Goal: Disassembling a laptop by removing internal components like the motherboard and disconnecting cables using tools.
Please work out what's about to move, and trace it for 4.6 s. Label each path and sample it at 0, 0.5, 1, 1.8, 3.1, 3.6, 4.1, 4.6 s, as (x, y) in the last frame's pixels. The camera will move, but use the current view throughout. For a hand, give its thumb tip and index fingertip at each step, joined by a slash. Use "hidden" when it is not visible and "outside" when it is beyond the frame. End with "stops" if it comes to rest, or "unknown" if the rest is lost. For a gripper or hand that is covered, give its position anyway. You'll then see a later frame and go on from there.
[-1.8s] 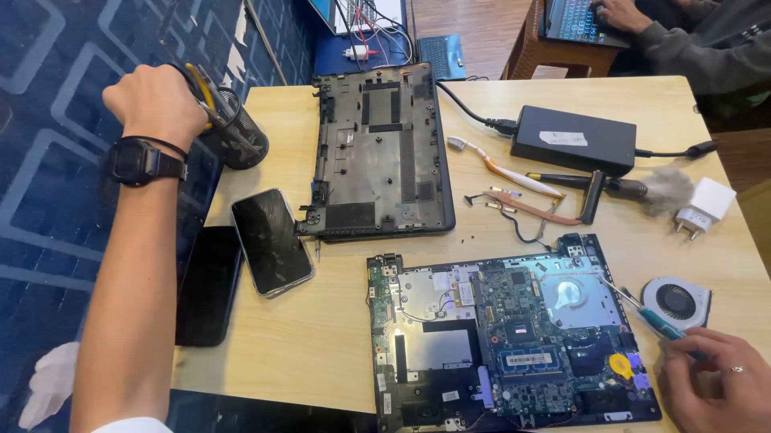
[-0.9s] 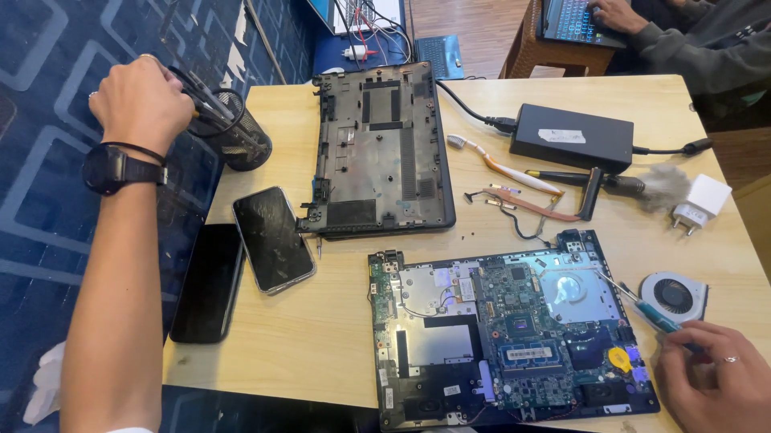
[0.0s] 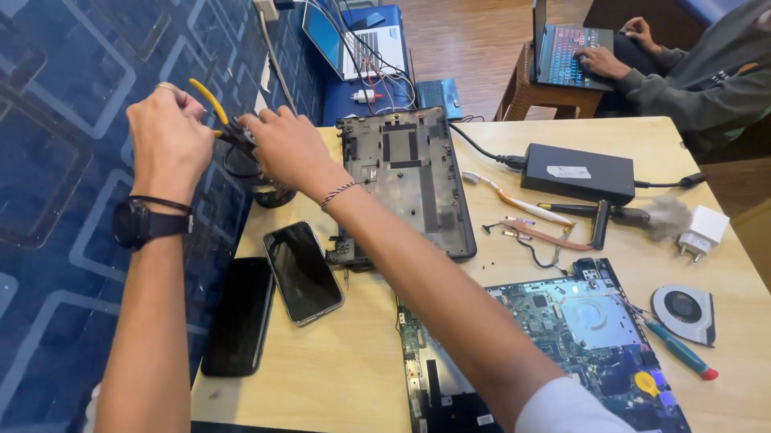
black tweezers: hidden hidden (321, 147) (634, 242) (619, 286) stops
left hand: (190, 111)/(194, 118) (184, 98)/(193, 108) (165, 111)/(174, 88) unknown
right hand: (258, 147)/(241, 118) (251, 149)/(259, 150) (341, 153)/(348, 157) (636, 252)/(630, 233) (591, 292)/(602, 285) (589, 292)/(594, 287) (595, 289)/(594, 291) (595, 288)/(593, 291)

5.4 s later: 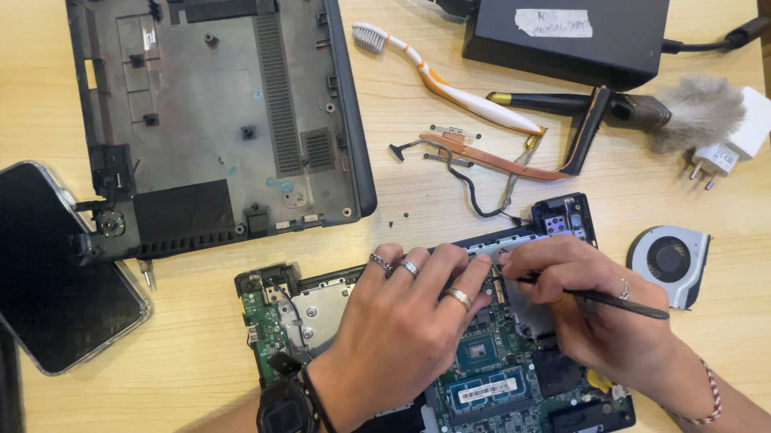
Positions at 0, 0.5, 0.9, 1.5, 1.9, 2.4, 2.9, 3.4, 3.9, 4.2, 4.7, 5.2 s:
black tweezers: (590, 295) (583, 303) (586, 303) (588, 309) (587, 304) (588, 306) (580, 298) (577, 304) (580, 301) (577, 301) (581, 294) (584, 279)
left hand: (486, 296)/(484, 257) (486, 297)/(483, 255) (485, 295)/(482, 256) (486, 294)/(482, 256) (486, 296)/(481, 255) (486, 294)/(481, 256) (484, 298)/(480, 253) (488, 295)/(471, 248) stops
right hand: (552, 286)/(544, 296) (537, 296)/(536, 302) (546, 293)/(540, 300) (549, 298)/(539, 303) (542, 291)/(541, 300) (541, 292)/(538, 302) (546, 289)/(541, 299) (551, 290)/(540, 306) (537, 293)/(539, 302) (539, 291)/(538, 304) (541, 286)/(540, 297) (549, 273)/(546, 289)

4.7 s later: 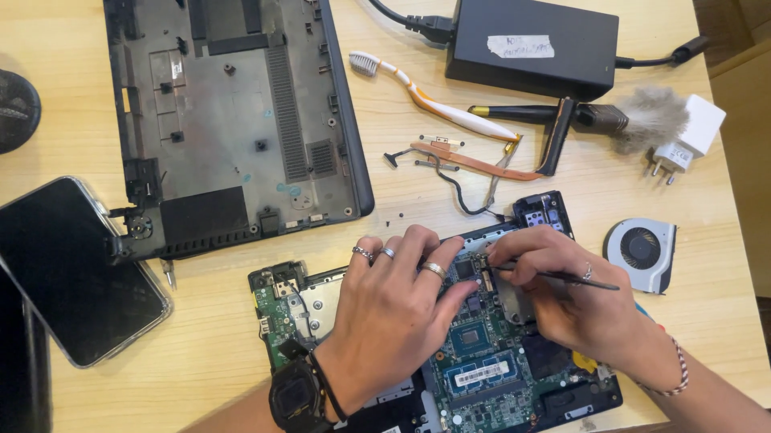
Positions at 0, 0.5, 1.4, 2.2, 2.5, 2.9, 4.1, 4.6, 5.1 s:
black tweezers: (557, 275) (560, 263) (557, 296) (560, 207) (492, 189) (497, 194) (459, 265) (461, 266) (453, 269)
left hand: (474, 284)/(458, 241) (475, 286)/(457, 241) (472, 288)/(457, 242) (471, 284)/(447, 249) (439, 290)/(415, 329) (345, 242)/(295, 292) (384, 250)/(353, 258) stops
right hand: (522, 272)/(521, 281) (530, 260)/(527, 274) (529, 285)/(516, 295) (517, 216)/(525, 217) (466, 210)/(466, 213) (464, 214)/(467, 207) (438, 266)/(432, 285) (435, 267)/(434, 284) (441, 270)/(422, 290)

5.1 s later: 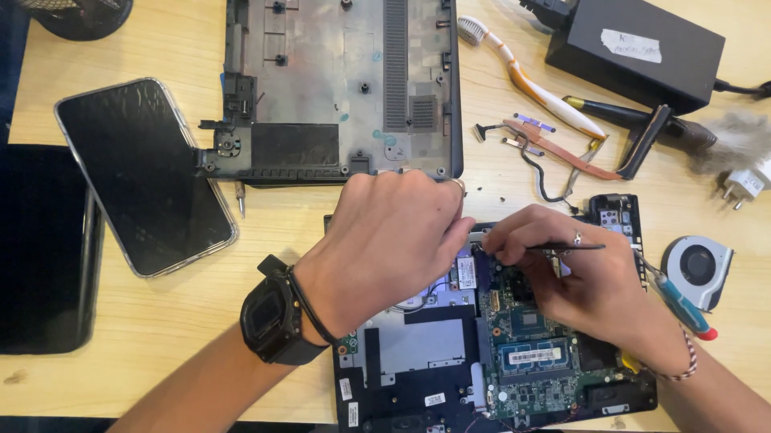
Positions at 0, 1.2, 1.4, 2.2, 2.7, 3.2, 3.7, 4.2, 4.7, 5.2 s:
black tweezers: (546, 247) (553, 239) (557, 242) (543, 265) (525, 242) (522, 241) (527, 231) (535, 240) (512, 245) (502, 239)
left hand: (468, 216)/(430, 228) (444, 251)/(438, 234) (442, 253)/(439, 232) (440, 248)/(438, 234) (441, 245)/(444, 232) (441, 247)/(445, 233) (529, 239)/(509, 230) (551, 264)/(526, 261) (492, 267)/(472, 250) (451, 234)/(467, 231)
right hand: (526, 247)/(511, 262) (523, 241)/(526, 256) (525, 239)/(526, 259) (533, 252)/(504, 276) (526, 252)/(494, 264) (544, 246)/(500, 269) (534, 260)/(537, 263) (559, 280)/(536, 194) (529, 262)/(550, 252) (526, 254)/(547, 263)

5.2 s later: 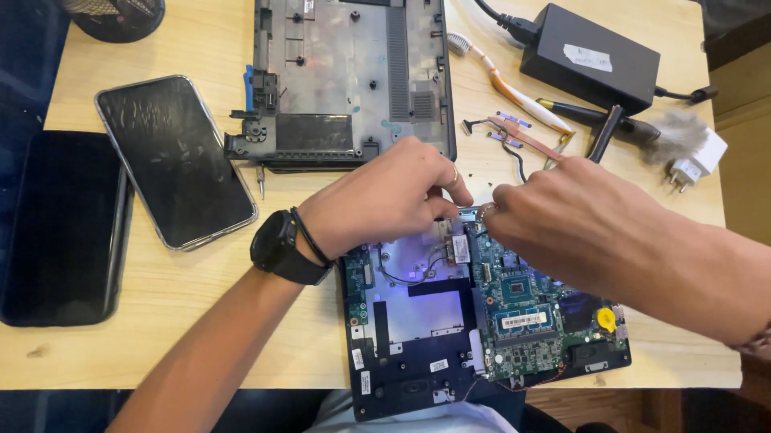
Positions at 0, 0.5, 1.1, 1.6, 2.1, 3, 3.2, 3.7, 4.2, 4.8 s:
left hand: (451, 209)/(464, 208) (446, 207)/(459, 213) (460, 210)/(453, 218) (461, 213)/(456, 220) (461, 214)/(458, 217) (456, 214)/(454, 222) (454, 212)/(453, 221) (453, 213)/(450, 221) (451, 218)/(486, 208) (452, 208)/(458, 212)
right hand: (514, 225)/(532, 233) (536, 200)/(540, 212) (533, 219)/(536, 221) (525, 226)/(536, 237) (513, 210)/(524, 225) (501, 211)/(511, 221) (501, 218)/(516, 226) (484, 228)/(499, 224) (483, 231)/(507, 220) (495, 213)/(484, 215)

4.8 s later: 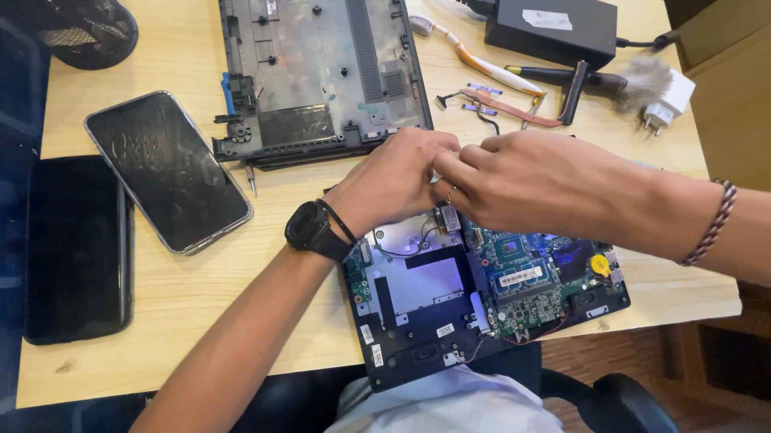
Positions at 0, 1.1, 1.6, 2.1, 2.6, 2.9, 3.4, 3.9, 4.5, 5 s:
black tweezers: hidden hidden hidden (496, 133) (516, 165) (524, 165) (465, 125) (452, 154) stops
teal screwdriver with red cap: (637, 227) (637, 227) (637, 227) (637, 227) (637, 227) (637, 227) (652, 207) (528, 169) (512, 169) (507, 169)
left hand: (434, 179)/(439, 182) (459, 188)/(454, 189) (471, 194)/(469, 185) (487, 182)/(480, 174) (464, 159)/(457, 166) (488, 191)/(501, 152) (461, 165)/(439, 171) (438, 171)/(424, 160) (442, 162)/(412, 168) (448, 156)/(413, 169)
right hand: (473, 177)/(463, 181) (477, 194)/(472, 193) (503, 191)/(476, 178) (477, 163)/(480, 149) (494, 167)/(492, 170) (498, 172)/(501, 161) (644, 224)/(656, 199) (540, 190)/(531, 185) (530, 181)/(520, 185) (525, 179)/(515, 181)

